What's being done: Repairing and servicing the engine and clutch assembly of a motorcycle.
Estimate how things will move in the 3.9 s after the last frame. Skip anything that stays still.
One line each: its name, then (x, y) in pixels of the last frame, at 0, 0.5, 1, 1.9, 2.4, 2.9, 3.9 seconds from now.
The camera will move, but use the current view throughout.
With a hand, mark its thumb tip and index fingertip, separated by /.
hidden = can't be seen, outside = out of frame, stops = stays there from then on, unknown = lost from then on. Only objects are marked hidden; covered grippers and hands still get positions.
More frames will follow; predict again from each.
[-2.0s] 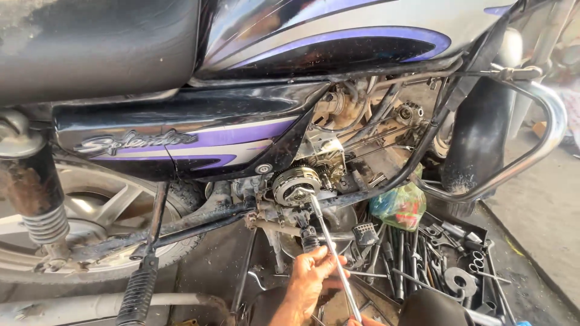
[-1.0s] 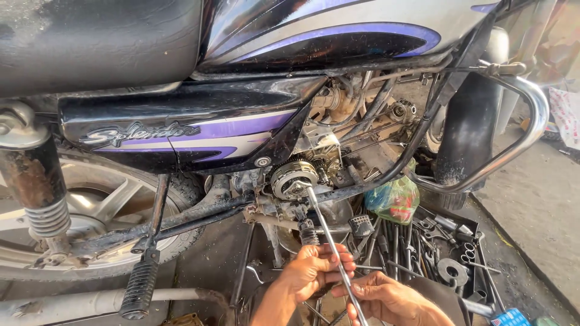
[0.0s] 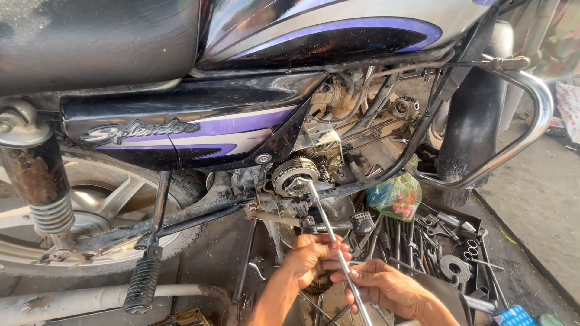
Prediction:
long chrome T-handle socket wrench: (341, 258) (343, 260) (343, 260) (318, 266) (310, 266) (313, 266) (319, 266)
left hand: (340, 242)/(342, 240) (337, 239)/(338, 237) (337, 230)/(335, 234) (309, 233)/(311, 226) (315, 246)/(312, 248) (315, 245)/(314, 248) (319, 239)/(317, 243)
right hand: (351, 268)/(334, 280) (351, 265)/(334, 273) (350, 266)/(335, 274) (325, 291)/(317, 290) (323, 290)/(308, 301) (324, 290)/(308, 298) (328, 275)/(311, 283)

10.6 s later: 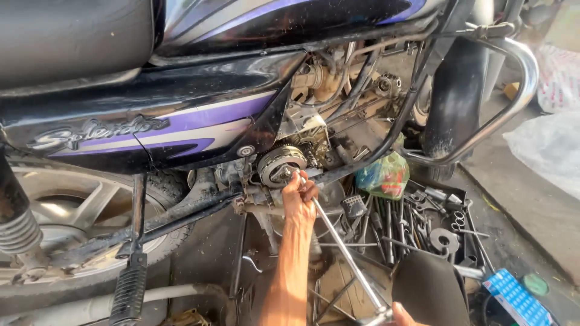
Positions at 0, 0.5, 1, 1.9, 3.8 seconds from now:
long chrome T-handle socket wrench: (342, 247) (339, 246) (336, 244) (326, 241) hidden
left hand: (296, 172)/(299, 173) (295, 169)/(297, 169) (274, 168)/(297, 167) stops

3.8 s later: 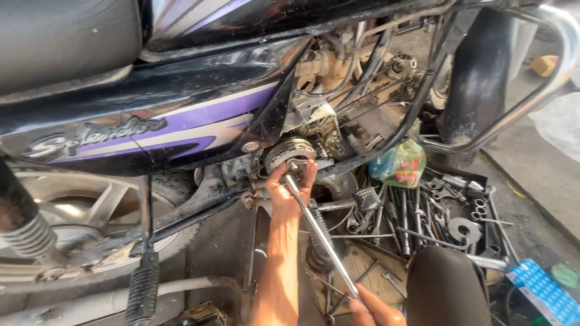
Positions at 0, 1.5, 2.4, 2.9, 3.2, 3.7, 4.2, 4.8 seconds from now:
long chrome T-handle socket wrench: hidden (325, 241) (326, 244) (321, 242) (319, 239) (330, 244) (348, 241) (338, 232)
left hand: (282, 163)/(304, 162) (283, 162)/(302, 160) (280, 163)/(298, 158) (280, 163)/(301, 162) (265, 157)/(302, 164) (271, 155)/(294, 151) (270, 152)/(287, 146) (270, 149)/(288, 147)

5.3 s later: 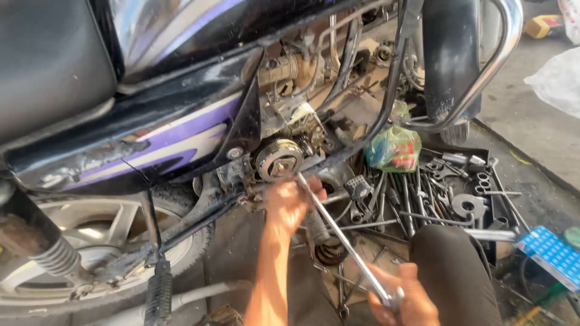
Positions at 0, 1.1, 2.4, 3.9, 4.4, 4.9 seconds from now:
long chrome T-handle socket wrench: (342, 237) (328, 248) (329, 245) (335, 241) (330, 245) (334, 243)
left hand: (283, 176)/(297, 174) (319, 222)/(322, 221) (324, 230)/(328, 231) (343, 257)/(346, 255) (339, 260)/(343, 259) (342, 263)/(345, 260)
right hand: (371, 282)/(361, 268) (341, 276)/(335, 284) (386, 325)/outside (397, 315)/(386, 321) outside/(379, 323) (389, 321)/(386, 319)

